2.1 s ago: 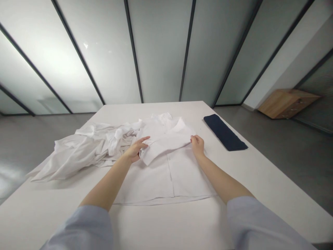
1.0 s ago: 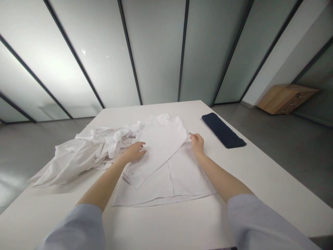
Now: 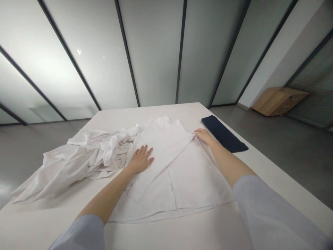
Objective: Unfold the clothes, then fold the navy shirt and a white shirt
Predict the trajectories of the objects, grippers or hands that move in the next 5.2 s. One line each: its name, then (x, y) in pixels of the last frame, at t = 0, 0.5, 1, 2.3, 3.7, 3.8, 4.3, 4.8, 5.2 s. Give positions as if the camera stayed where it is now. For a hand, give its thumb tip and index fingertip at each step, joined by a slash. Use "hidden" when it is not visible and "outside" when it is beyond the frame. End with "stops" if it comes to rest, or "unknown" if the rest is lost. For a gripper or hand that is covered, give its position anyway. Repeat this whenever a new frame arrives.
right hand: (196, 133)/(193, 134) (174, 130)/(178, 125) (173, 137)/(176, 130) (180, 150)/(179, 146) (183, 147)/(181, 149) (183, 147)/(181, 149) (185, 144)/(183, 142) (172, 151)/(178, 148) (189, 142)/(190, 144)

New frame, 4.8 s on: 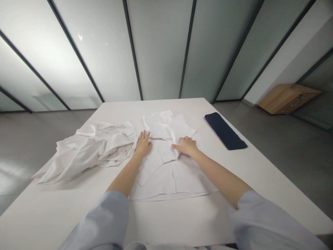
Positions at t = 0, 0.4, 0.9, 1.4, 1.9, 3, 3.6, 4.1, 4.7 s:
white collared shirt: (169, 152) (169, 152) (168, 151) (167, 151) (168, 150) (168, 153) (171, 158) stops
left hand: (149, 142)/(149, 133) (149, 142)/(148, 133) (149, 137)/(152, 135) (140, 137)/(142, 130) (138, 135)/(140, 133) (152, 142)/(149, 135) (156, 139)/(152, 132) (147, 130)/(142, 128) (144, 127)/(142, 127)
right hand: (174, 145)/(180, 142) (191, 137)/(192, 139) (186, 137)/(183, 136) (189, 149)/(187, 145) (197, 149)/(198, 152) (187, 145)/(185, 142) (185, 141)/(185, 135) (186, 143)/(187, 137) (187, 144)/(187, 138)

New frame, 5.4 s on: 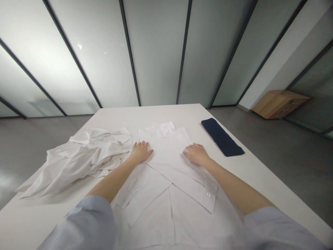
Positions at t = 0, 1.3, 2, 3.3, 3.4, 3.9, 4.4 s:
white collared shirt: (168, 176) (169, 183) (168, 181) (166, 156) (166, 154) (165, 145) (165, 146)
left hand: (152, 149)/(149, 142) (152, 133)/(152, 132) (155, 138)/(154, 132) (162, 140)/(159, 134) (160, 140)/(159, 136) (156, 155)/(153, 147) (156, 155)/(153, 148)
right hand: (183, 151)/(185, 147) (177, 134)/(176, 133) (172, 136)/(172, 132) (170, 152)/(172, 143) (169, 151)/(172, 142) (172, 145)/(172, 139) (180, 156)/(178, 150)

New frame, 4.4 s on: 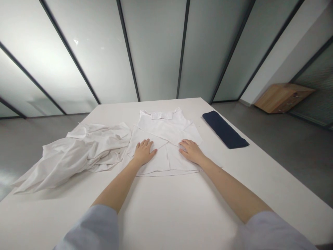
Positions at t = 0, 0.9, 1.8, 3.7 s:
left hand: (155, 150)/(152, 143) (158, 153)/(158, 153) (165, 164)/(163, 157) (123, 163)/(129, 165)
right hand: (180, 150)/(179, 145) (177, 154)/(178, 155) (172, 168)/(170, 153) (220, 153)/(208, 153)

